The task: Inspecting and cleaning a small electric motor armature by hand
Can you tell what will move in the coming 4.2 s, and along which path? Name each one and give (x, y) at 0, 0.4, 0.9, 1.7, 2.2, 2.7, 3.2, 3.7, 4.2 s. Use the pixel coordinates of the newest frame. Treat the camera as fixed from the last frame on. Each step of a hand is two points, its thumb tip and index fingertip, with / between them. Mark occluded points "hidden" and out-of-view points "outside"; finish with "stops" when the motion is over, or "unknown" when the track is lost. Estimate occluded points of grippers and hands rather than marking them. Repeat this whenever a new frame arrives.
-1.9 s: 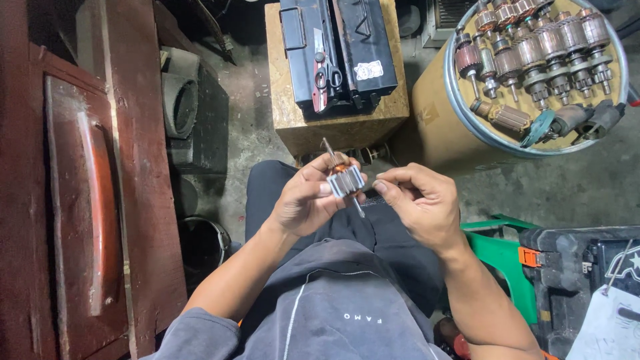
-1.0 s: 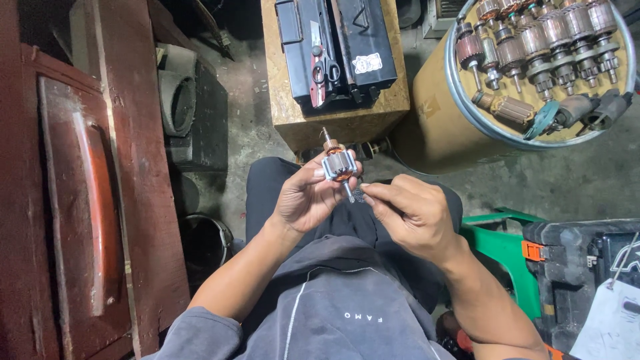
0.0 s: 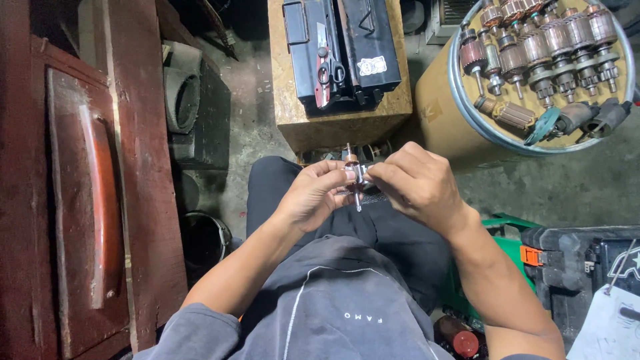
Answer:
small copper-wound motor armature: (355, 175) (358, 178) (363, 181) (362, 189) (360, 188) (348, 165) (348, 164) (347, 170) (352, 174)
left hand: (357, 172)/(353, 167) (363, 178)/(356, 166) (367, 189)/(360, 159) (355, 201)/(362, 170) (350, 201)/(360, 169) (335, 173)/(354, 147) (337, 172)/(356, 150) (343, 170)/(347, 164) (355, 172)/(351, 169)
right hand: (373, 172)/(371, 171) (375, 162)/(376, 164) (381, 161)/(404, 167) (388, 170)/(404, 185) (386, 175)/(401, 189) (380, 186)/(374, 180) (377, 189)/(367, 190) (369, 186)/(361, 190) (371, 181)/(372, 181)

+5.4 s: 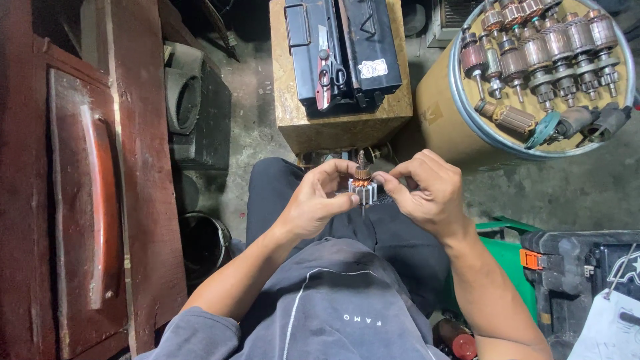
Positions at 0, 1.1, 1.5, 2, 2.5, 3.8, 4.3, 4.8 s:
small copper-wound motor armature: (362, 190) (360, 194) (361, 194) (347, 176) (348, 169) (355, 177) (360, 187) (362, 180)
left hand: (360, 197)/(360, 171) (354, 208)/(363, 177) (353, 205)/(362, 175) (335, 184)/(355, 157) (336, 179)/(358, 154) (356, 175)/(353, 172) (363, 195)/(358, 172) (350, 185)/(367, 169)
right hand: (378, 171)/(390, 179) (384, 177)/(393, 187) (382, 179)/(391, 187) (378, 191)/(372, 187) (379, 194)/(371, 191) (371, 170)/(372, 171) (373, 165)/(376, 169) (381, 165)/(388, 170)

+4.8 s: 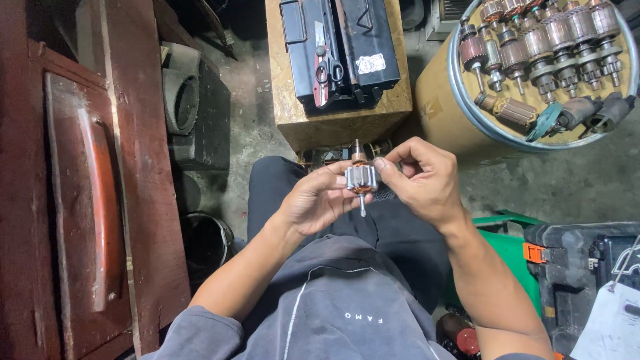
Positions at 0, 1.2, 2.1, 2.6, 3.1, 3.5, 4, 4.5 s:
small copper-wound motor armature: (360, 177) (353, 160) (352, 158) (352, 158) (352, 159) (352, 161) (354, 165) (355, 168)
left hand: (348, 182)/(365, 165) (339, 167)/(360, 155) (338, 166)/(357, 159) (337, 166)/(355, 161) (337, 167)/(354, 159) (339, 170)/(355, 157) (346, 170)/(357, 158) (349, 172)/(353, 158)
right hand: (379, 161)/(386, 166) (377, 154)/(386, 160) (377, 155)/(385, 160) (378, 158)/(385, 165) (376, 163)/(383, 169) (373, 163)/(384, 170) (368, 165)/(385, 172) (362, 171)/(383, 172)

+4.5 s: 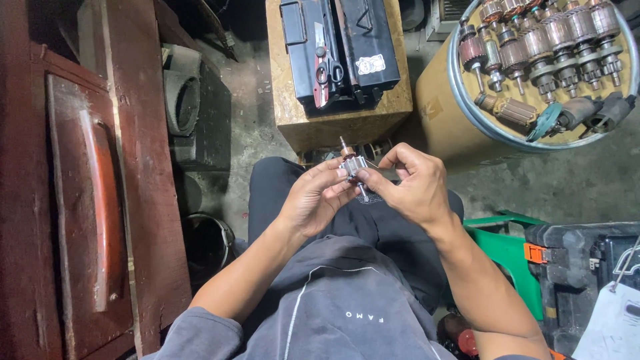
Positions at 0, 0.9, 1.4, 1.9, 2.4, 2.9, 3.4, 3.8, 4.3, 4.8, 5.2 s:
small copper-wound motor armature: (354, 169) (354, 181) (358, 188) (354, 195) (353, 195) (346, 176) (347, 169) (354, 166) (353, 171) (352, 175) (356, 182)
left hand: (349, 173)/(352, 159) (342, 186)/(357, 160) (345, 194)/(361, 167) (343, 200)/(360, 174) (341, 202)/(359, 176) (331, 181)/(356, 158) (335, 176)/(357, 153) (342, 171)/(355, 159) (352, 170)/(351, 170) (359, 173)/(349, 167) (364, 188)/(353, 169)
right hand: (361, 172)/(382, 173) (385, 176)/(391, 178) (386, 168)/(397, 177) (381, 183)/(392, 192) (379, 188)/(390, 196) (373, 188)/(370, 186) (372, 189)/(366, 189) (374, 184)/(369, 182) (372, 185)/(369, 183) (374, 171)/(374, 172) (371, 165)/(375, 167)

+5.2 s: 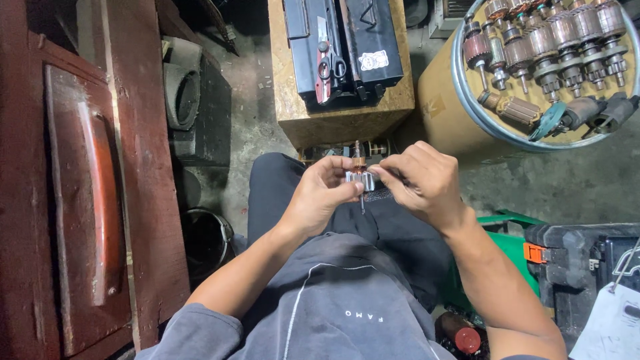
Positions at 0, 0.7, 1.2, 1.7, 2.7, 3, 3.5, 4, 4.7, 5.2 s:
small copper-wound motor armature: (360, 180) (363, 191) (361, 193) (349, 180) (355, 168) (354, 173) (356, 177) (359, 181) (364, 187) (361, 191)
left hand: (368, 186)/(357, 167) (357, 202)/(363, 171) (350, 206)/(360, 173) (338, 187)/(353, 158) (349, 170)/(355, 161) (357, 171)/(353, 167) (362, 176)/(352, 169) (364, 185)/(355, 169) (357, 196)/(365, 167) (351, 201)/(361, 168)
right hand: (376, 163)/(380, 165) (397, 171)/(409, 177) (391, 178)/(402, 186) (380, 190)/(383, 192) (377, 187)/(369, 183) (375, 182)/(368, 181) (375, 170)/(374, 170) (372, 165)/(373, 163) (385, 171)/(389, 172) (381, 178)/(384, 176)

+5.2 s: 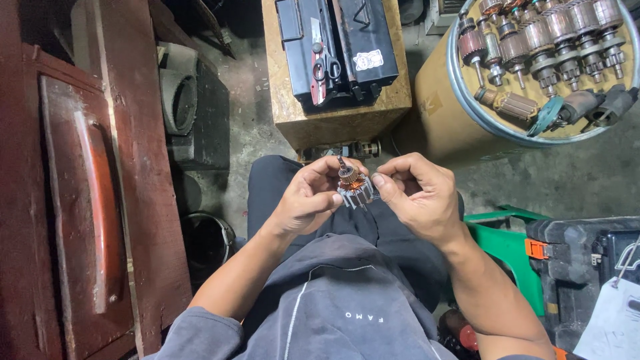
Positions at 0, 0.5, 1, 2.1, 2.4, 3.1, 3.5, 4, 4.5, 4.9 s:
small copper-wound motor armature: (355, 190) (348, 179) (346, 169) (339, 185) (353, 198) (357, 203) (360, 198) (350, 150) (361, 142) (367, 135)
left hand: (346, 201)/(355, 167) (337, 187)/(351, 157) (333, 179)/(349, 151) (325, 188)/(341, 162) (337, 198)/(359, 176) (342, 201)/(365, 183) (345, 195)/(368, 178) (336, 157)/(353, 129) (346, 155)/(365, 122) (353, 149)/(369, 113)
right hand: (375, 177)/(378, 174) (375, 181)/(367, 177) (373, 185)/(368, 183) (380, 231)/(365, 213) (367, 192)/(362, 154) (373, 194)/(366, 162) (374, 183)/(365, 157) (365, 181)/(379, 161) (364, 180)/(374, 153) (382, 162)/(382, 145)

